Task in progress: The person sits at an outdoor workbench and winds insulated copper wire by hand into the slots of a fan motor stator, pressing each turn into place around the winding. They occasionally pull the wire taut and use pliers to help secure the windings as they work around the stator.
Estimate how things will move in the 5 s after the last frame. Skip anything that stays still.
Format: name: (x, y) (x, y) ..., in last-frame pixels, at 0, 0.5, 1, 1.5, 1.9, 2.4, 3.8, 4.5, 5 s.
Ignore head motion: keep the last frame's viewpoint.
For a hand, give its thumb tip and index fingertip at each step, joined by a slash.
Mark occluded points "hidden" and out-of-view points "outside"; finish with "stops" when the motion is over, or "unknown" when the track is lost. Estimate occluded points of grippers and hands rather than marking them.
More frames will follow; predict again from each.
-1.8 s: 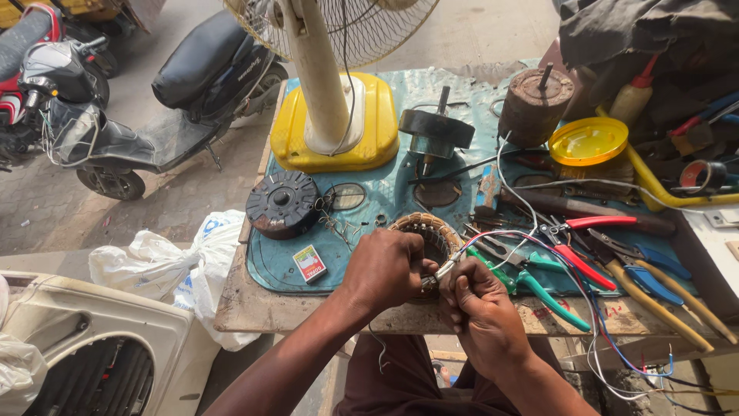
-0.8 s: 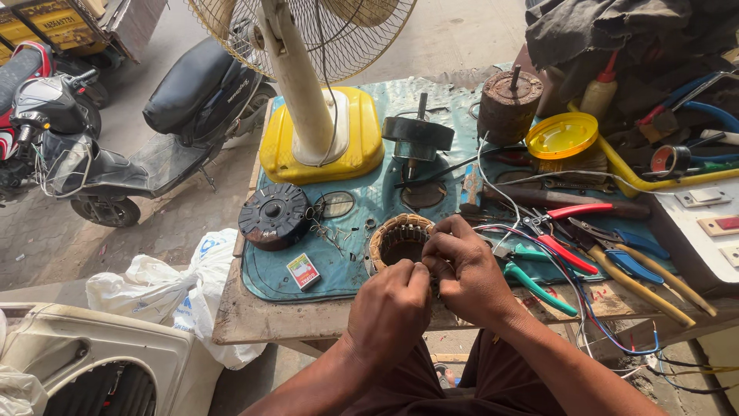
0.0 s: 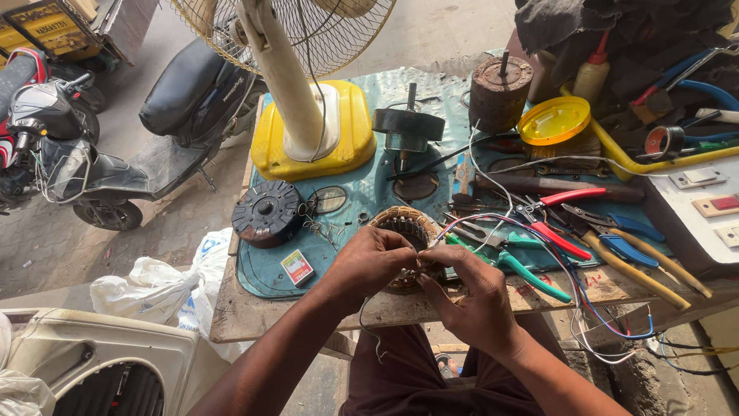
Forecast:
left hand: (415, 258)/(419, 266) (417, 270)/(415, 271) (394, 259)/(395, 259) (409, 255)/(396, 256) (408, 251)/(389, 258) (404, 262)/(402, 272) (415, 270)/(413, 275) (394, 263)/(394, 262) (401, 257)/(390, 259)
right hand: (423, 278)/(427, 255) (427, 274)/(423, 253) (439, 277)/(432, 273) (430, 269)/(436, 271) (428, 274)/(434, 273) (436, 296)/(428, 288) (425, 281)/(423, 267) (431, 287)/(425, 283) (422, 276)/(427, 274)

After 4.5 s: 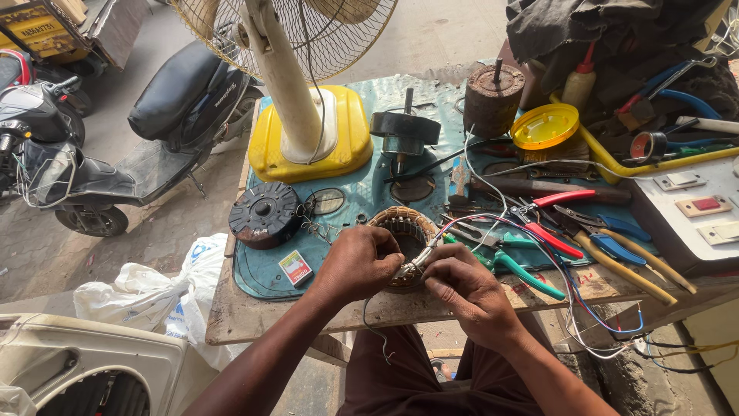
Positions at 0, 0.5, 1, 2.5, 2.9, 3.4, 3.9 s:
multicolored lead wires with white sleeves: (506, 221) (495, 217) (500, 215) (496, 235) (484, 226) (481, 217) (499, 214)
left hand: (396, 259)/(395, 258) (403, 253)/(391, 255) (402, 256)/(384, 257) (360, 278)/(357, 279) (377, 269)/(361, 274) (425, 306)/(422, 268) (406, 324)/(400, 304)
right hand: (433, 282)/(427, 278) (423, 272)/(429, 270) (439, 267)/(435, 265) (426, 273)/(426, 271) (457, 271)/(452, 263) (434, 304)/(433, 291) (413, 317)/(411, 302)

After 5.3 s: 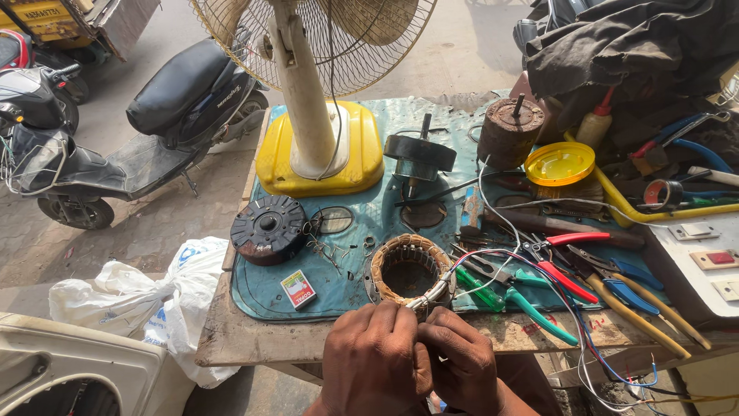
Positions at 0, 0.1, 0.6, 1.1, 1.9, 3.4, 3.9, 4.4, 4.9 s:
multicolored lead wires with white sleeves: (515, 255) (518, 256) (525, 259) (527, 262) (522, 265) (506, 276) (513, 266) (511, 259) (510, 260)
left hand: (417, 347)/(402, 334) (423, 350)/(408, 338) (418, 355)/(417, 341) (429, 349)/(412, 351) (389, 330)/(375, 332) (392, 309)/(390, 296) (405, 295)/(415, 292) (407, 296)/(418, 291) (403, 317)/(403, 298)
right hand: (412, 349)/(414, 332) (417, 347)/(419, 331) (425, 345)/(428, 339) (429, 351)/(431, 342) (438, 350)/(438, 342) (428, 334)/(434, 330) (425, 327)/(431, 317) (424, 319)/(431, 310) (435, 317)/(454, 292)

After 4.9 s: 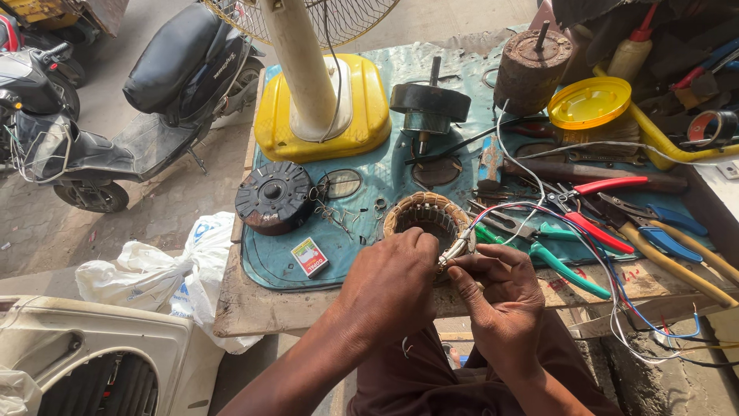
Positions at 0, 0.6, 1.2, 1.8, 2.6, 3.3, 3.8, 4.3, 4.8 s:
copper-wound fan motor stator: (426, 228) (433, 229) (427, 231) (408, 234) (399, 229) (404, 226) (428, 228) (445, 228) (454, 228)
multicolored lead wires with white sleeves: (540, 210) (550, 210) (544, 213) (525, 215) (517, 213) (540, 216) (554, 210) (572, 210) (582, 210)
left hand: (421, 280)/(420, 260) (441, 269)/(433, 268) (428, 285)/(434, 271) (424, 283)/(426, 271) (416, 280)/(422, 266) (434, 281)/(435, 258) (433, 275)/(439, 262) (453, 264)/(456, 258) (453, 268)/(447, 264)
right hand: (456, 278)/(477, 250) (449, 275)/(463, 258) (456, 262)/(476, 251) (444, 264)/(462, 260) (434, 246)/(445, 224) (459, 249)/(460, 221) (464, 274)/(463, 263) (476, 278)/(478, 253) (486, 271)/(477, 256)

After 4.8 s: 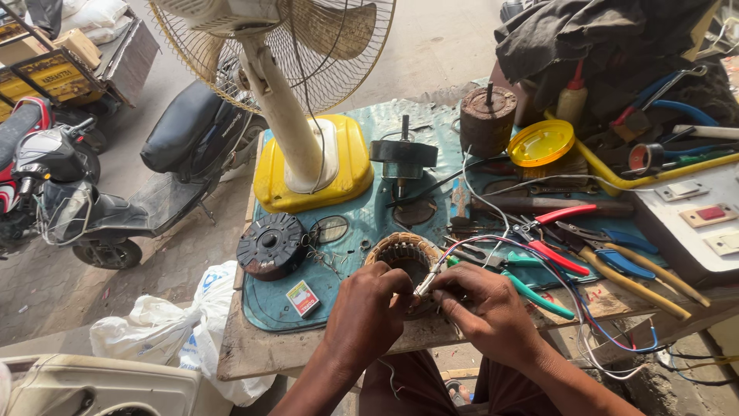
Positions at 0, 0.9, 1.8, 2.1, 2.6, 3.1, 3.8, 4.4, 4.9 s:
multicolored lead wires with white sleeves: (510, 242) (517, 241) (501, 243) (499, 241) (497, 241) (496, 242) (501, 241) (495, 238) (500, 243)
left hand: (413, 298)/(407, 296) (424, 289)/(420, 300) (418, 295)/(413, 294) (419, 294)/(414, 299) (418, 300)/(410, 297) (412, 294)/(414, 288) (402, 287)/(408, 281) (390, 296)/(399, 282) (395, 292)/(398, 286)
right hand: (439, 299)/(431, 287) (433, 321)/(436, 313) (429, 303)/(434, 282) (436, 310)/(435, 300) (426, 296)/(440, 274) (422, 295)/(443, 284) (438, 315)/(435, 309) (435, 296)/(435, 303) (442, 307)/(437, 305)

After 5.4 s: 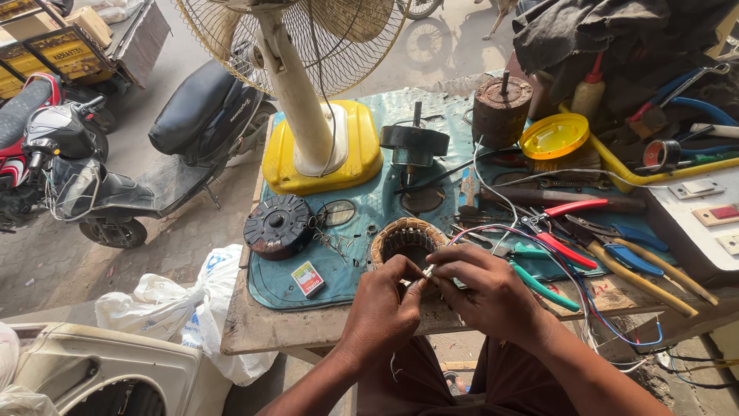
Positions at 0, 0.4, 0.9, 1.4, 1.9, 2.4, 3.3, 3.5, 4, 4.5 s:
left hand: (422, 284)/(419, 283) (417, 287)/(425, 279) (427, 274)/(408, 259) (420, 278)/(409, 263) (409, 266)/(410, 251) (422, 275)/(419, 271) (418, 262)/(415, 262) (414, 259)/(415, 260) (414, 271)/(416, 263) (408, 289)/(418, 262)
right hand: (441, 289)/(438, 276) (433, 286)/(437, 274) (429, 288)/(444, 281) (434, 285)/(449, 265) (426, 280)/(450, 265) (433, 281)/(457, 273) (445, 283)/(442, 289) (443, 285)/(441, 291) (440, 290)/(444, 286) (436, 283)/(439, 271)

